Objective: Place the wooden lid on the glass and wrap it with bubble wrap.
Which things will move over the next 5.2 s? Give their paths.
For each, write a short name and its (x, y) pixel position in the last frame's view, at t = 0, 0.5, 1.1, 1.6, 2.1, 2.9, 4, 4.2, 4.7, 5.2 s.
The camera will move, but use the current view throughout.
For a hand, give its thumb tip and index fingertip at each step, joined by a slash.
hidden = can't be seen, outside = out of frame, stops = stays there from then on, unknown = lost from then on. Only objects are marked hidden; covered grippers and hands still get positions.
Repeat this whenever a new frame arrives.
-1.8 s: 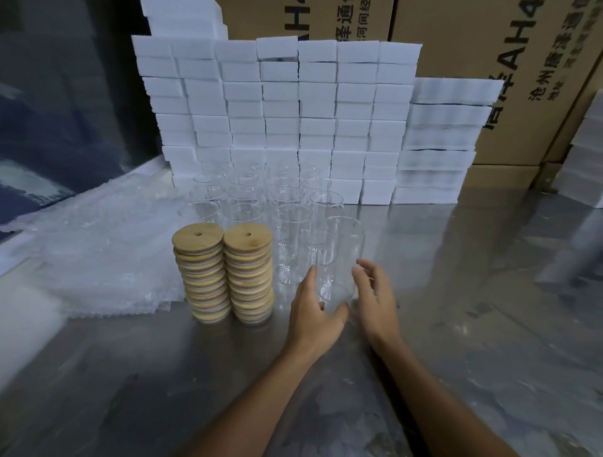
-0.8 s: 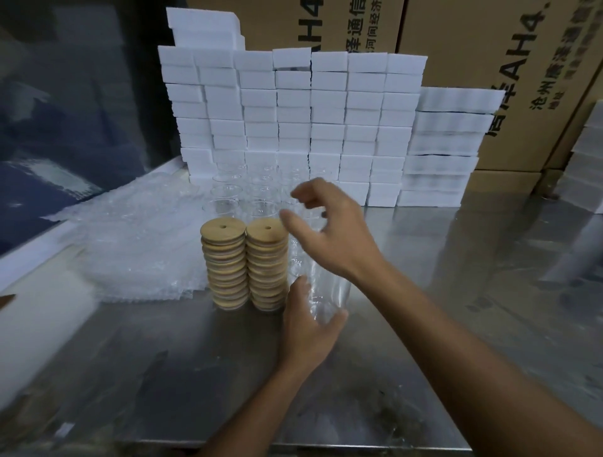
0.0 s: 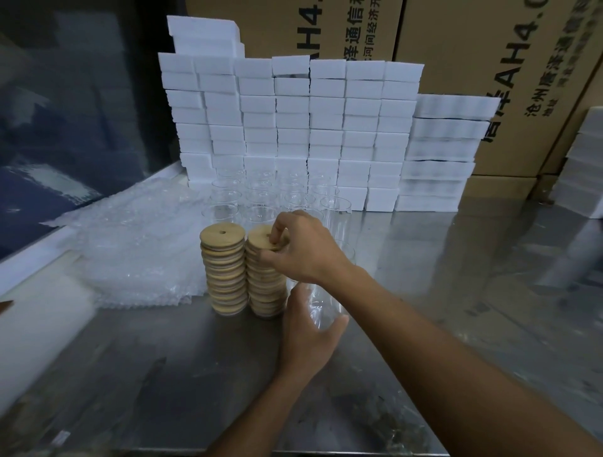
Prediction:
clear drinking glass: (325, 294) (328, 287) (334, 291) (349, 302) (356, 283) (352, 292) (354, 284) stops
round wooden lid: (265, 236) (314, 226) (336, 255) (351, 243) (362, 218) (359, 250) (356, 242) stops
bubble wrap bag: hidden hidden hidden hidden (142, 245) (142, 233) (235, 160) (302, 188) (313, 304) (317, 308)
left hand: (346, 315)/(318, 282) (348, 318)/(312, 280) (355, 321)/(316, 281) (360, 331)/(351, 290) (375, 309)/(360, 268) (163, 188)/(164, 190) (221, 195)/(220, 196) (288, 242)/(288, 243) (319, 224)/(311, 250) (313, 260)/(318, 267)
right hand: (258, 253)/(275, 242) (300, 237)/(309, 220) (318, 262)/(323, 251) (338, 242)/(328, 236) (346, 216)/(341, 206) (327, 284)/(352, 248) (359, 209)/(373, 199) (313, 208)/(329, 212) (324, 247)/(320, 248) (353, 227)/(344, 234)

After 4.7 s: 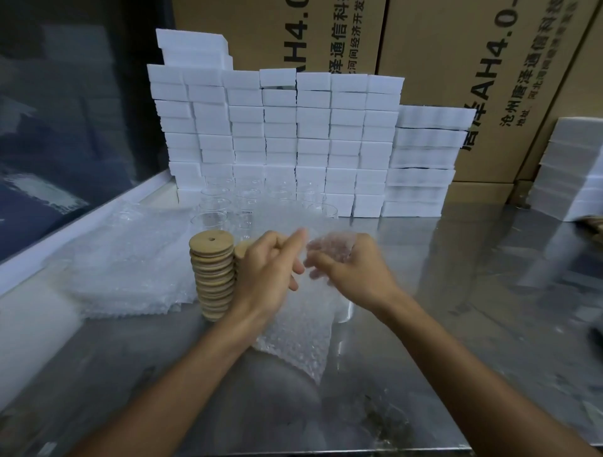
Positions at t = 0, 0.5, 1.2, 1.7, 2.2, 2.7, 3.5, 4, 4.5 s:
clear drinking glass: (339, 287) (339, 287) (366, 246) (354, 233) (362, 238) (366, 246) (365, 236) (355, 253) (332, 280)
round wooden lid: (335, 247) (335, 247) (389, 201) (391, 202) (397, 194) (387, 201) (414, 210) (380, 219) (341, 254)
bubble wrap bag: (300, 306) (304, 311) (310, 322) (330, 317) (325, 312) (316, 309) (314, 311) (321, 291) (321, 292)
left hand: (305, 229)/(298, 254) (300, 264)/(306, 271) (306, 281)/(311, 282) (331, 271)/(339, 276) (313, 264)/(318, 285) (298, 275)/(308, 272) (311, 281)/(322, 260) (323, 291)/(316, 235) (325, 290)/(316, 238)
right hand: (311, 252)/(307, 252) (337, 231)/(329, 239) (345, 235)/(367, 231) (379, 198)/(339, 230) (362, 214)/(360, 220) (350, 230)/(369, 225) (357, 223)/(345, 226) (324, 259)/(356, 224) (330, 237)/(323, 249)

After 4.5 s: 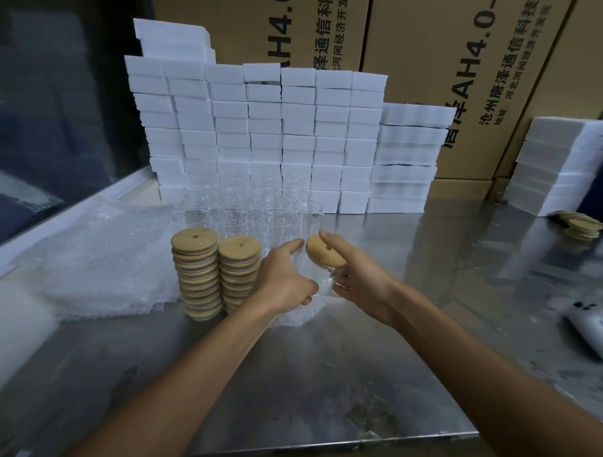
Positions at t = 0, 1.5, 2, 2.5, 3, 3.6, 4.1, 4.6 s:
clear drinking glass: (318, 275) (315, 283) (324, 284) (352, 278) (355, 256) (345, 211) (333, 196) (334, 200)
round wooden lid: (326, 250) (313, 253) (326, 256) (359, 252) (358, 227) (347, 186) (333, 176) (334, 178)
bubble wrap bag: (306, 287) (318, 280) (330, 276) (357, 266) (359, 247) (347, 204) (335, 191) (335, 197)
left hand: (311, 286)/(301, 234) (351, 279)/(309, 211) (334, 240)/(332, 245) (352, 242)/(316, 209) (345, 282)/(330, 267) (338, 305)/(330, 299) stops
right hand: (314, 233)/(308, 245) (348, 231)/(342, 235) (306, 312)/(329, 269) (317, 303)/(344, 273) (330, 283)/(349, 263) (330, 222)/(355, 212) (322, 209)/(344, 205) (332, 215)/(353, 211)

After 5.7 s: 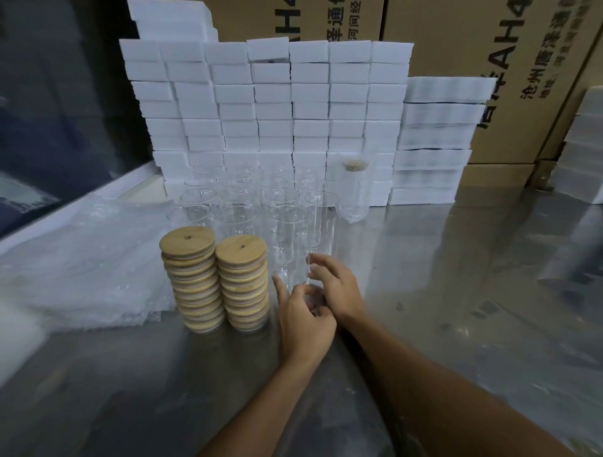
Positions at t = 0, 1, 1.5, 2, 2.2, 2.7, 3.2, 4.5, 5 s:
clear drinking glass: (291, 253) (313, 266) (316, 273) (313, 276) (316, 279) (323, 274) (334, 285) (347, 278) (346, 282)
round wooden lid: (240, 249) (240, 249) (240, 249) (240, 249) (240, 249) (232, 252) (332, 231) (361, 201) (353, 208)
left hand: (320, 302)/(324, 296) (324, 314)/(294, 280) (319, 321)/(292, 278) (338, 307)/(285, 272) (324, 300)/(304, 296) (332, 309)/(311, 295) (358, 320)/(317, 296) (347, 302)/(371, 275) (379, 314)/(334, 260)
right hand: (313, 267)/(308, 255) (344, 262)/(325, 266) (343, 301)/(330, 279) (347, 224)/(338, 219) (225, 244)/(226, 222) (222, 262)/(234, 243) (322, 239)/(328, 228) (351, 192)/(332, 198) (317, 223)/(320, 201)

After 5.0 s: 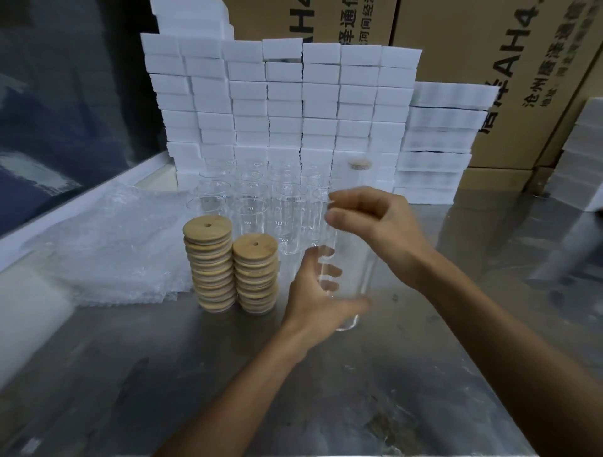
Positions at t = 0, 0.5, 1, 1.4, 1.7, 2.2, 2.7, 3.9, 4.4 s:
clear drinking glass: (350, 269) (359, 263) (358, 267) (364, 259) (367, 263) (367, 263) (367, 263) (397, 165) (387, 180)
round wooden lid: (358, 205) (371, 213) (370, 228) (375, 222) (373, 221) (373, 221) (373, 221) (447, 136) (432, 152)
bubble wrap bag: (122, 240) (122, 240) (130, 240) (141, 234) (189, 180) (322, 288) (338, 275) (352, 251) (347, 252)
left hand: (376, 299)/(338, 251) (249, 177)/(250, 173) (157, 225)/(136, 220) (137, 206)/(145, 210) (186, 171)/(191, 173) (345, 285)/(344, 274) (322, 236)/(329, 233) (345, 233)/(341, 204) (318, 232)/(337, 203)
right hand: (326, 217)/(329, 198) (338, 248)/(358, 218) (337, 258)/(370, 229) (349, 254)/(386, 228) (362, 200)/(366, 200) (352, 242)/(350, 252) (389, 213)/(393, 209) (396, 135)/(366, 164) (385, 162)/(357, 181)

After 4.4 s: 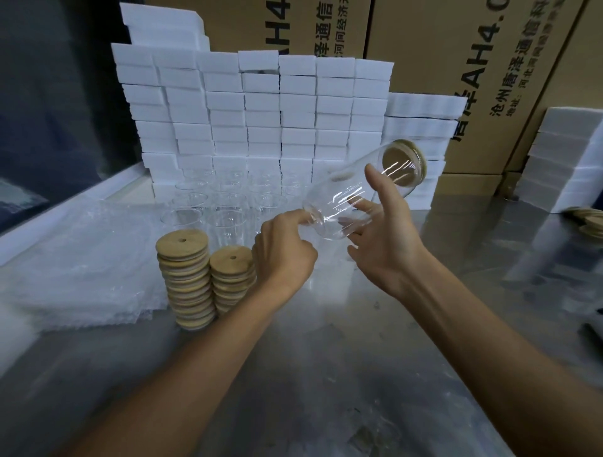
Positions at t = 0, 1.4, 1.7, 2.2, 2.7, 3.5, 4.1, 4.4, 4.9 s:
clear drinking glass: (361, 191) (317, 264) (314, 274) (319, 282) (332, 289) (348, 264) (376, 226) (370, 207) (364, 195)
round wooden lid: (404, 163) (330, 236) (327, 244) (323, 252) (340, 269) (349, 227) (382, 197) (373, 180) (366, 172)
bubble wrap bag: (325, 264) (309, 277) (313, 280) (321, 272) (334, 280) (349, 255) (378, 221) (372, 201) (366, 191)
left hand: (297, 244)/(315, 214) (318, 266)/(316, 233) (328, 256)/(305, 215) (328, 224)/(320, 213) (343, 223)/(329, 216) (374, 257)/(328, 225) (352, 296)/(342, 283) (351, 308)/(338, 299) (352, 309)/(341, 298)
right hand: (359, 173)/(333, 192) (327, 234)/(332, 240) (321, 242)/(335, 259) (365, 210)/(368, 209) (304, 298)/(338, 249) (325, 295)/(346, 261) (356, 231)/(384, 218) (355, 210)/(385, 200) (361, 209)/(381, 205)

